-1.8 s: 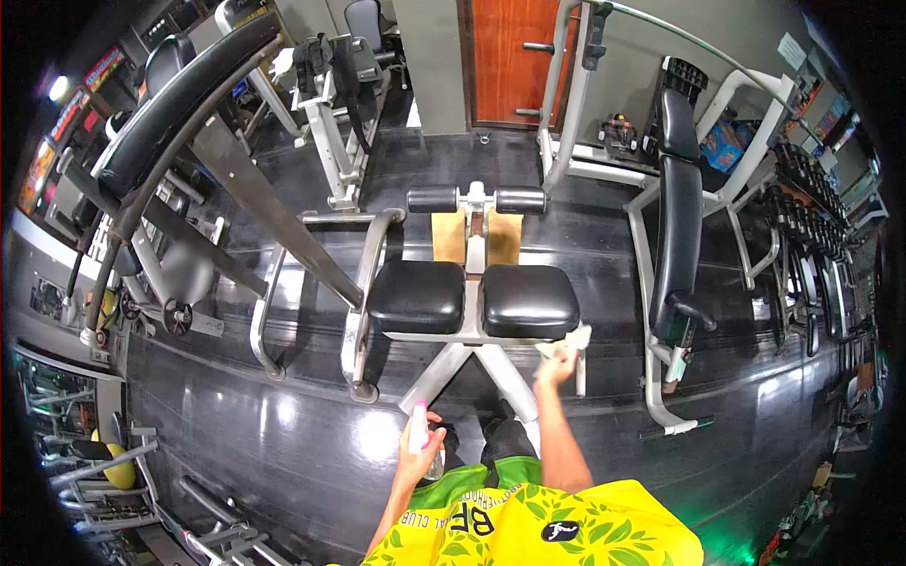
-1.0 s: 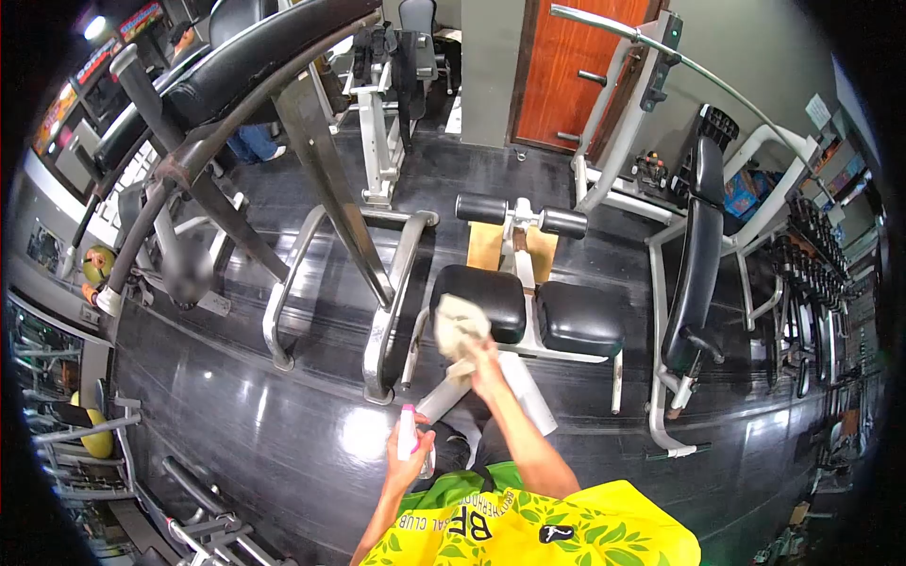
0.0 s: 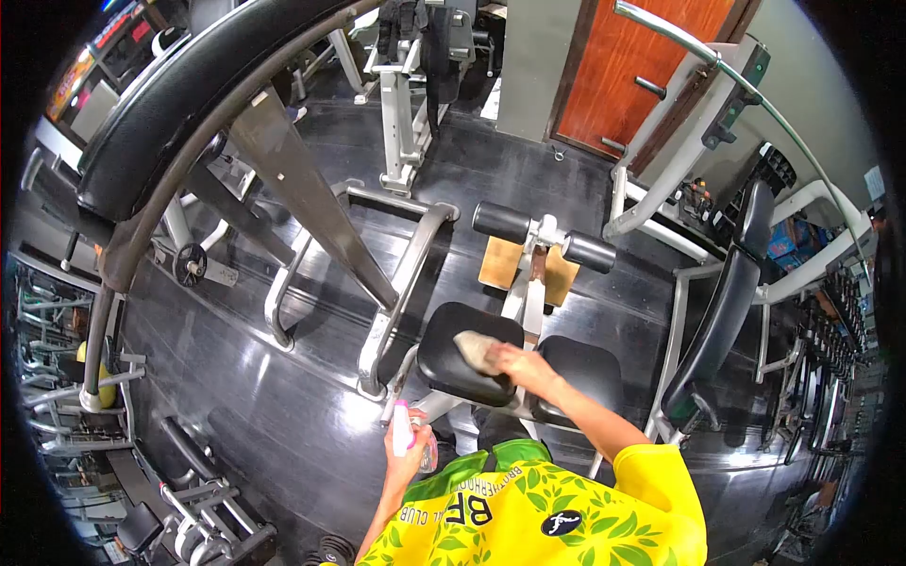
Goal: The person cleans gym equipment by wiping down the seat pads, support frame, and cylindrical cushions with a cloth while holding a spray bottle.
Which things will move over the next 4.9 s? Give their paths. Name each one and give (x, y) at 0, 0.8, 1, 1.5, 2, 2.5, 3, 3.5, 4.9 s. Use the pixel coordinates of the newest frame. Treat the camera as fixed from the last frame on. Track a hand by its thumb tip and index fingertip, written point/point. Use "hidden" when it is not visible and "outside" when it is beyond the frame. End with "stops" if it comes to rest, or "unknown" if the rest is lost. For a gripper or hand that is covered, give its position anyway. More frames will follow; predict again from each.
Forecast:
beige cleaning cloth: (477, 351) (498, 394) (510, 360) (523, 362) (491, 421) (518, 347) (508, 319) (429, 310) (453, 342)
spray bottle with pink and white nozzle: (408, 432) (423, 428) (424, 429) (431, 438) (437, 427) (425, 437) (425, 437) (421, 437) (400, 457)
left hand: (427, 427)/(420, 416) (439, 422)/(434, 411) (442, 422)/(435, 411) (445, 433)/(436, 419) (454, 423)/(448, 411) (441, 431)/(433, 419) (443, 430)/(434, 420) (436, 428)/(424, 419) (415, 454)/(407, 442)
right hand: (511, 371)/(492, 365) (506, 426)/(496, 411) (529, 391)/(520, 376) (523, 350)/(525, 344) (505, 420)/(500, 408) (511, 365)/(515, 350) (504, 316)/(502, 318) (429, 310)/(426, 314) (451, 355)/(459, 323)

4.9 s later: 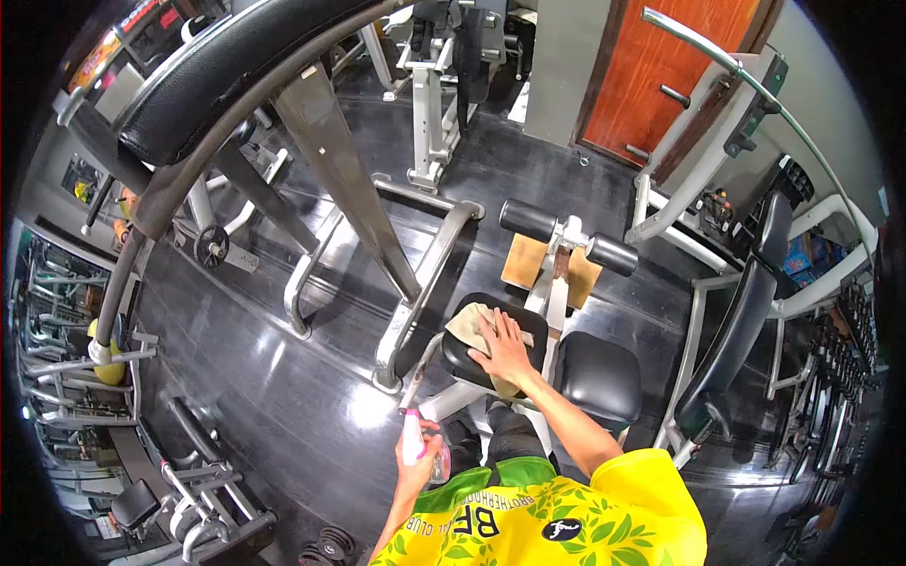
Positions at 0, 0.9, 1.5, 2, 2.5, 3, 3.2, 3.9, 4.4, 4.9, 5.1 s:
beige cleaning cloth: (478, 330) (497, 301) (469, 379) (574, 402) (622, 430) (618, 391) (600, 340) (561, 362) (555, 389) (558, 341) (556, 374)
spray bottle with pink and white nozzle: (419, 441) (435, 427) (453, 424) (478, 448) (513, 435) (529, 424) (533, 422) (505, 456) stops
left hand: (434, 439)/(428, 426) (455, 422)/(446, 410) (472, 422)/(464, 409) (496, 462)/(488, 437) (530, 439)/(524, 432) (544, 426)/(537, 423) (552, 421)/(544, 419) (525, 445)/(519, 440) (518, 442)/(511, 436) (523, 450)/(516, 442) (525, 446)/(520, 439)
right hand: (477, 343)/(486, 311) (513, 309)/(501, 303) (494, 376)/(474, 369) (588, 405)/(576, 393) (638, 430)/(630, 416) (620, 397)/(623, 376) (593, 352)/(597, 326) (539, 388)/(541, 386) (582, 378)/(564, 375) (541, 369)/(540, 364) (539, 407)/(540, 403)

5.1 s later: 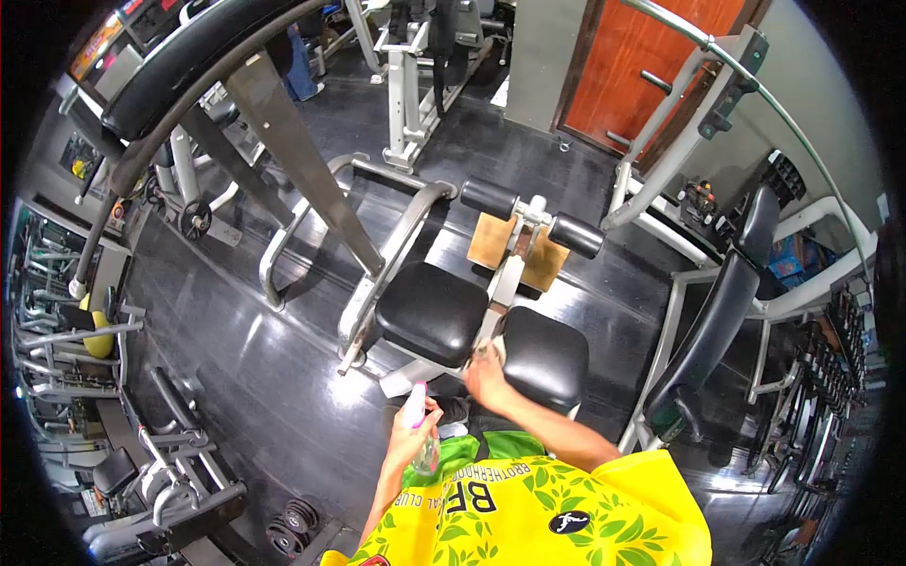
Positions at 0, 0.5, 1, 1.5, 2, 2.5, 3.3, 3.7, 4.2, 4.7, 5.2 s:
beige cleaning cloth: (493, 348) (504, 297) (496, 326) (468, 380) (514, 304) (487, 342) (499, 297) (486, 356) (553, 369) (594, 410) (609, 412)
spray bottle with pink and white nozzle: (418, 417) (424, 404) (420, 415) (413, 410) (416, 420) (418, 413) (409, 416) (414, 415) (452, 403) (486, 403) (490, 400)
left hand: (440, 413)/(435, 405) (445, 403)/(441, 395) (440, 413)/(437, 406) (431, 407)/(427, 399) (436, 417)/(430, 406) (438, 409)/(435, 398) (428, 413)/(424, 400) (436, 413)/(430, 402) (473, 410)/(466, 389) (505, 410)/(503, 398) (509, 407)/(499, 402)
right hand: (473, 380)/(476, 376) (525, 298)/(520, 290) (477, 355)/(479, 352) (491, 381)/(477, 373) (494, 318)/(494, 312) (474, 375)/(473, 372) (504, 310)/(502, 308) (466, 388)/(468, 384) (577, 378)/(559, 362) (614, 417)/(606, 398) (626, 419)/(618, 394)

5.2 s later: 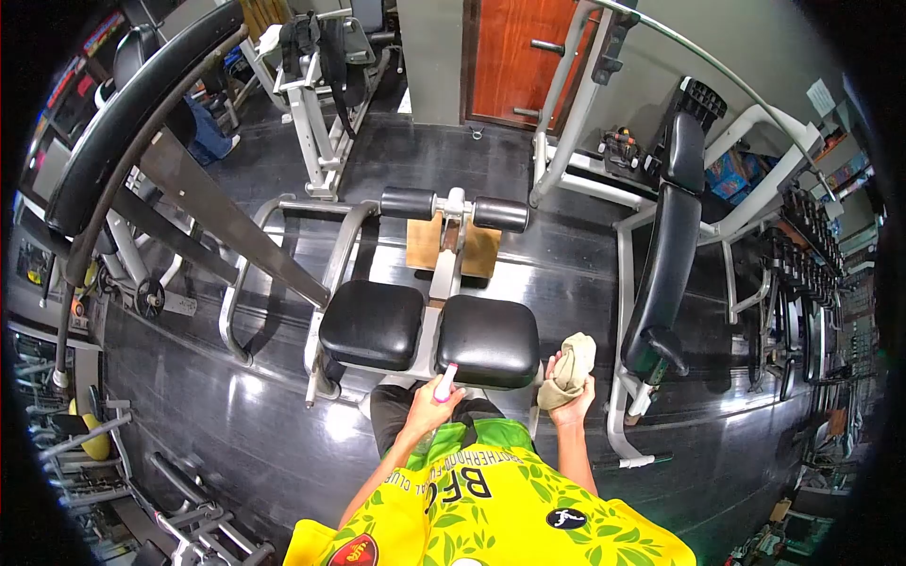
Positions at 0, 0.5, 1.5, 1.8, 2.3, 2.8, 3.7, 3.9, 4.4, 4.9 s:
beige cleaning cloth: (568, 371) (575, 366) (496, 295) (452, 297) (458, 296) (524, 305) (469, 296) (421, 306) (538, 313) (437, 315)
spray bottle with pink and white nozzle: (443, 391) (467, 389) (451, 385) (444, 384) (422, 392) (422, 387) (426, 390) (422, 388) (415, 387) (408, 384)
left hand: (462, 392)/(452, 390) (486, 393)/(475, 391) (471, 387)/(462, 386) (464, 387)/(457, 386) (444, 391)/(440, 389) (446, 387)/(441, 383) (448, 390)/(447, 386) (444, 387)/(444, 385) (438, 385)/(436, 384) (432, 381)/(431, 380)
right hand: (587, 373)/(572, 351) (600, 368)/(583, 350) (512, 307)/(508, 297) (474, 306)/(457, 296) (473, 306)/(460, 295) (538, 321)/(526, 306) (488, 310)/(478, 301) (438, 310)/(426, 309) (551, 324)/(541, 312) (459, 322)/(440, 314)

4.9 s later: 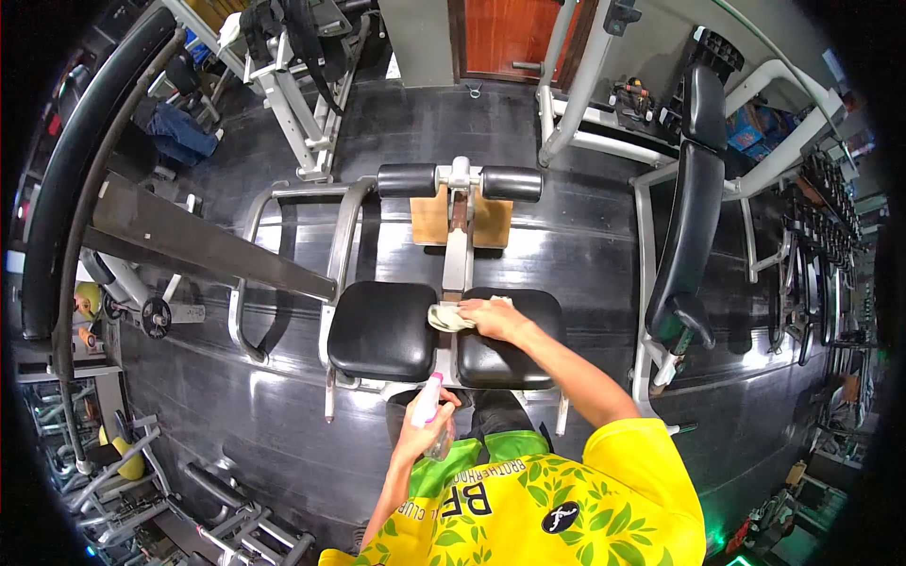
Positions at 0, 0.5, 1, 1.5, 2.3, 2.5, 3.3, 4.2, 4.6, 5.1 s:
beige cleaning cloth: (453, 316) (553, 296) (451, 305) (472, 377) (543, 283) (476, 278) (506, 261) (513, 282) (534, 377) (526, 285)
spray bottle with pink and white nozzle: (429, 409) (416, 419) (396, 450) (397, 466) (405, 455) (407, 456) (440, 465) (444, 463) (454, 461) (460, 466)
left hand: (455, 404)/(454, 401) (438, 413)/(437, 410) (416, 446)/(416, 442) (416, 464)/(415, 459) (424, 453)/(424, 450) (427, 452)/(427, 448) (458, 459)/(455, 451) (464, 457)/(462, 451) (474, 455)/(471, 449) (483, 461)/(478, 454)
right hand: (478, 320)/(456, 314) (566, 315)/(561, 301) (467, 311)/(455, 300) (492, 394)/(470, 382) (550, 308)/(547, 290) (495, 298)/(481, 282) (524, 289)/(518, 276) (536, 300)/(524, 289) (558, 399)/(537, 383) (538, 296)/(536, 283)

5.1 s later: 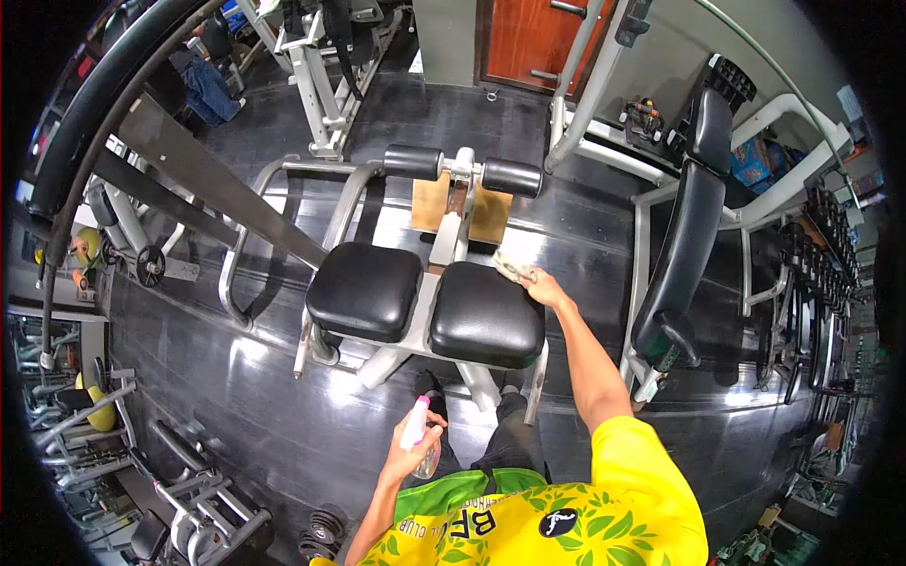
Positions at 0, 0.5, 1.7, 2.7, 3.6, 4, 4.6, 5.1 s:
beige cleaning cloth: (511, 267) (526, 332) (437, 310) (464, 297) (465, 295) (451, 259) (450, 260) (537, 277)
spray bottle with pink and white nozzle: (418, 430) (410, 430) (453, 441) (441, 428) (426, 421) (419, 413) (450, 427) (481, 424)
left hand: (441, 428)/(438, 421) (433, 428)/(429, 421) (465, 429)/(461, 424) (458, 419)/(452, 412) (446, 415)/(441, 407) (440, 407)/(435, 399) (469, 419)/(462, 412) (498, 415)/(491, 408)
right hand: (522, 279)/(521, 267) (537, 360)/(540, 339) (463, 316)/(440, 310) (485, 315)/(469, 303) (502, 300)/(474, 292) (459, 262)/(452, 253) (455, 264)/(461, 269) (532, 273)/(526, 274)

